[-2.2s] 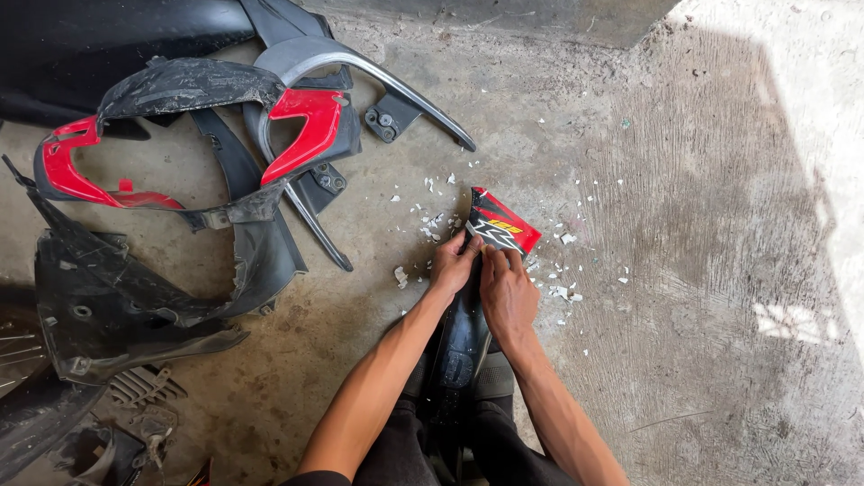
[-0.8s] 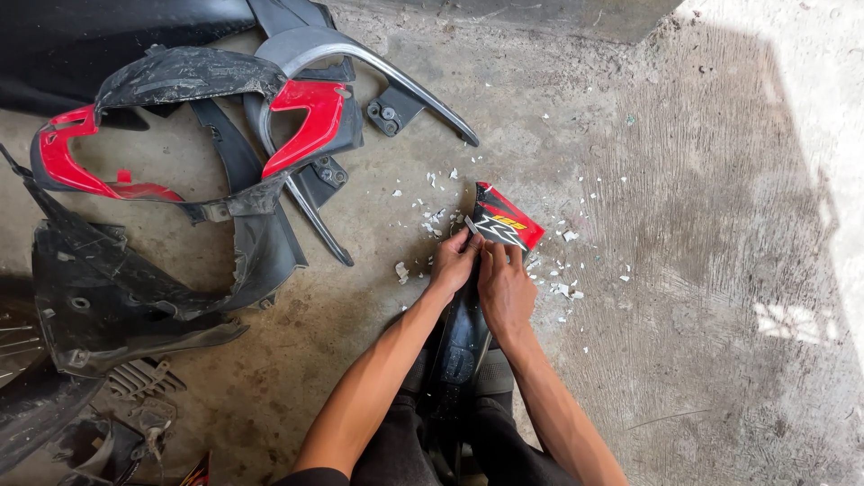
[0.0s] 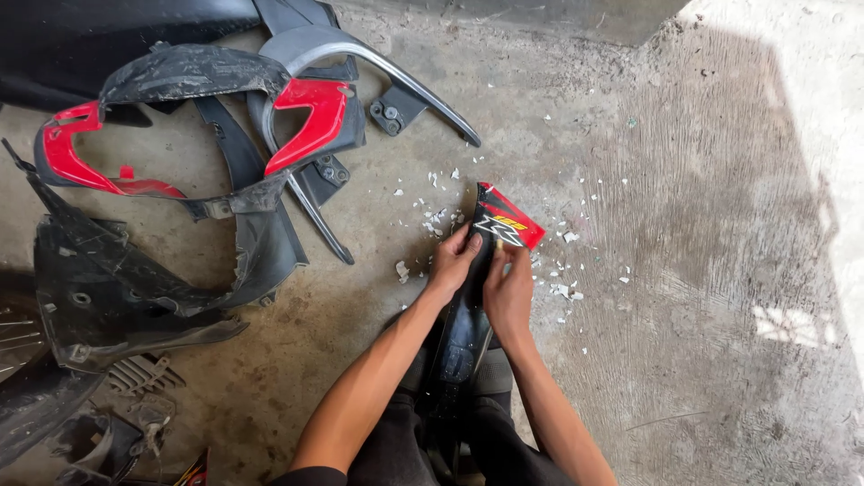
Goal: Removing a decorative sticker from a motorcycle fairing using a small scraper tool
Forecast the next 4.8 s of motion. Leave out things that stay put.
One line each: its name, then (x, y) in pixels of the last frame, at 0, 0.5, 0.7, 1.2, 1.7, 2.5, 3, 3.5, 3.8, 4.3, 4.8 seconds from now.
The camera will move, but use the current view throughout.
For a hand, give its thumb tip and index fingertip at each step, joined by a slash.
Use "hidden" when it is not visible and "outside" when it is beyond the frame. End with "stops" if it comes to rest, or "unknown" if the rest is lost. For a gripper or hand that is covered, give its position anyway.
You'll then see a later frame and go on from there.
long black fairing panel with red sticker: (467, 311) (479, 309) (481, 316) (477, 322) (498, 300) (395, 309) (376, 322) (374, 323) (366, 318) (365, 326) (368, 327)
small yellow and black utility knife: (501, 250) (562, 266) (547, 270) (558, 248) (657, 233) (547, 305) (529, 304) (528, 300) (516, 313) (514, 323) (506, 335)
left hand: (485, 234)/(478, 219) (484, 220)/(466, 206) (542, 276)/(508, 206) (510, 294)/(485, 220) (561, 255)/(570, 163) (463, 316)/(496, 240) (450, 321)/(472, 244) (470, 307)/(446, 242) (462, 313)/(447, 244) (463, 320)/(452, 253) (483, 327)/(451, 254)
right hand: (498, 253)/(502, 249) (568, 270)/(564, 263) (542, 270)/(547, 262) (535, 237)/(543, 223) (633, 207)/(645, 201) (526, 292)/(530, 294) (504, 291)/(510, 292) (510, 289)/(512, 283) (500, 309)/(506, 292) (492, 316)/(495, 313) (494, 334)/(499, 324)

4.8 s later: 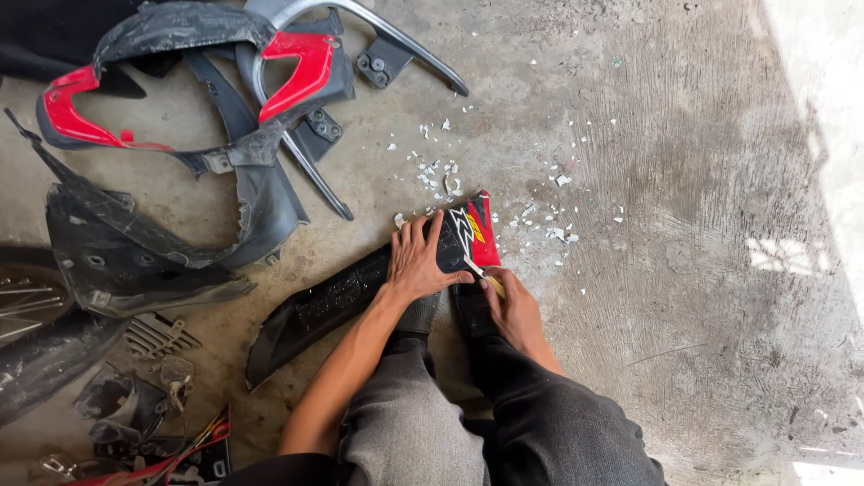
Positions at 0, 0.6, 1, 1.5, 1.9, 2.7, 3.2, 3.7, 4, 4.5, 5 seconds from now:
small yellow and black utility knife: (495, 285) (491, 287) (491, 286) (491, 287) (492, 286) (492, 287) (504, 283) (476, 271) (482, 257) (502, 279) (498, 283)
right hand: (483, 284)/(489, 275) (478, 287)/(479, 282) (478, 286)/(479, 283) (477, 285)/(480, 282) (482, 284)/(481, 284) (482, 285)/(483, 285) (488, 280)/(496, 269) (477, 280)/(480, 268) (477, 268)/(487, 253) (492, 277)/(504, 263) (482, 282)/(486, 279)

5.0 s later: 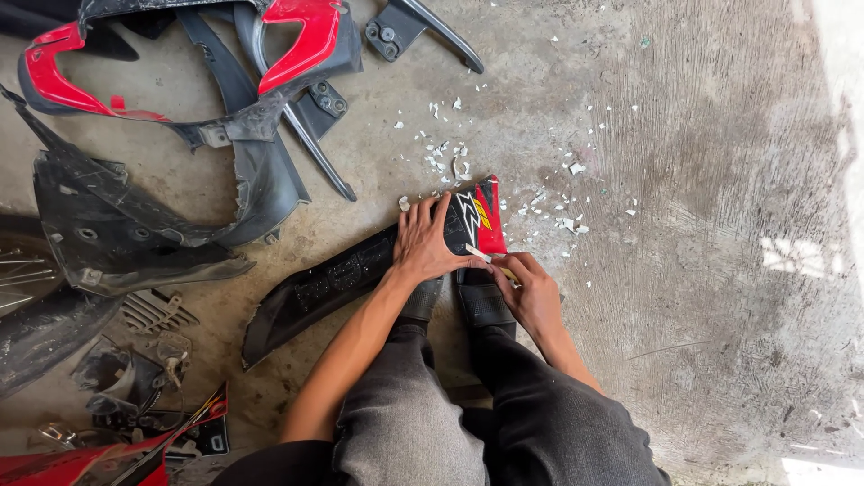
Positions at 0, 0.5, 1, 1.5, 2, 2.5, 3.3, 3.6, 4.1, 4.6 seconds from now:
small yellow and black utility knife: (506, 271) (502, 271) (504, 274) (502, 273) (506, 267) (507, 271) (504, 253) (507, 241) (515, 255) (515, 251)
left hand: (484, 266)/(448, 192) (485, 263)/(447, 191) (487, 263)/(448, 194) (486, 264)/(448, 193) (487, 260)/(449, 195) (487, 262)/(448, 196) (488, 263)/(449, 197) (486, 261)/(449, 195) (475, 244)/(478, 240) (467, 237)/(467, 240)
right hand: (489, 270)/(493, 267) (488, 268)/(492, 270) (488, 270)/(492, 271) (490, 266)/(494, 270) (495, 264)/(499, 265) (491, 266)/(497, 269) (504, 256)/(509, 257) (506, 241)/(512, 242) (495, 244)/(499, 248) (496, 242)/(501, 246)

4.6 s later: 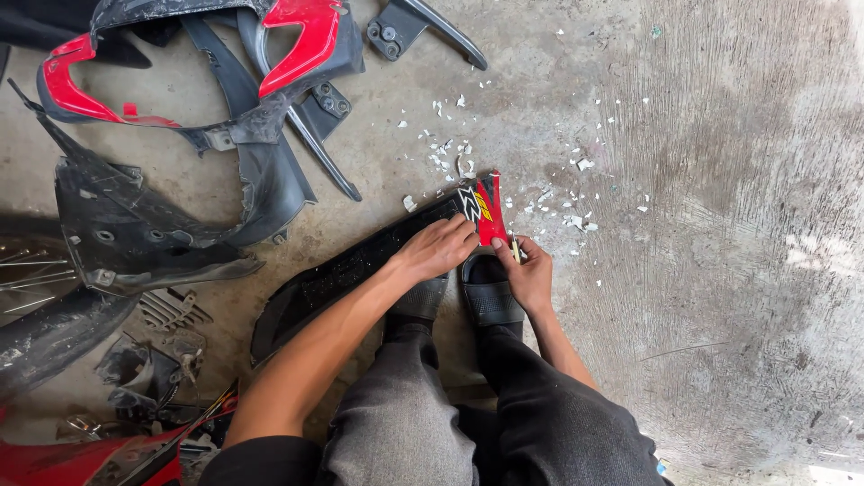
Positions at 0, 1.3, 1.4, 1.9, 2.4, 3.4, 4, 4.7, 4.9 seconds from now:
small yellow and black utility knife: (516, 251) (517, 249) (517, 250) (517, 249) (517, 251) (516, 253) (500, 267) (499, 281) (499, 282)
left hand: (468, 237)/(467, 240) (470, 233)/(473, 233) (468, 231)/(472, 231) (467, 235)/(468, 238) (465, 230)/(465, 229) (461, 215)/(459, 215) (480, 256)/(459, 204) (487, 268)/(452, 202) (488, 269)/(453, 202)
right hand: (496, 243)/(502, 246) (495, 242)/(500, 246) (495, 241)/(500, 247) (496, 242)/(501, 246) (496, 242)/(501, 246) (497, 242)/(500, 247) (484, 268)/(490, 254) (485, 279)/(486, 269) (487, 279)/(486, 270)

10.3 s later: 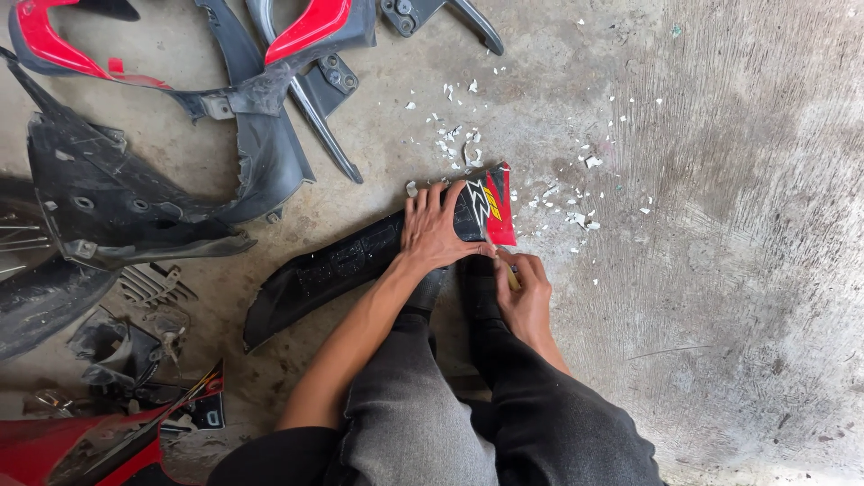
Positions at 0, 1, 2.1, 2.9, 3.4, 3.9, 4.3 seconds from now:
small yellow and black utility knife: (509, 274) (505, 272) (522, 250) (519, 245) stops
left hand: (494, 256)/(461, 181) (494, 254)/(461, 180) (492, 241)/(462, 182) (473, 232)/(460, 182) stops
right hand: (499, 264)/(497, 257) (490, 265)/(493, 263) (532, 250)/(526, 245) (486, 244)/(509, 230) (478, 240)/(504, 230) stops

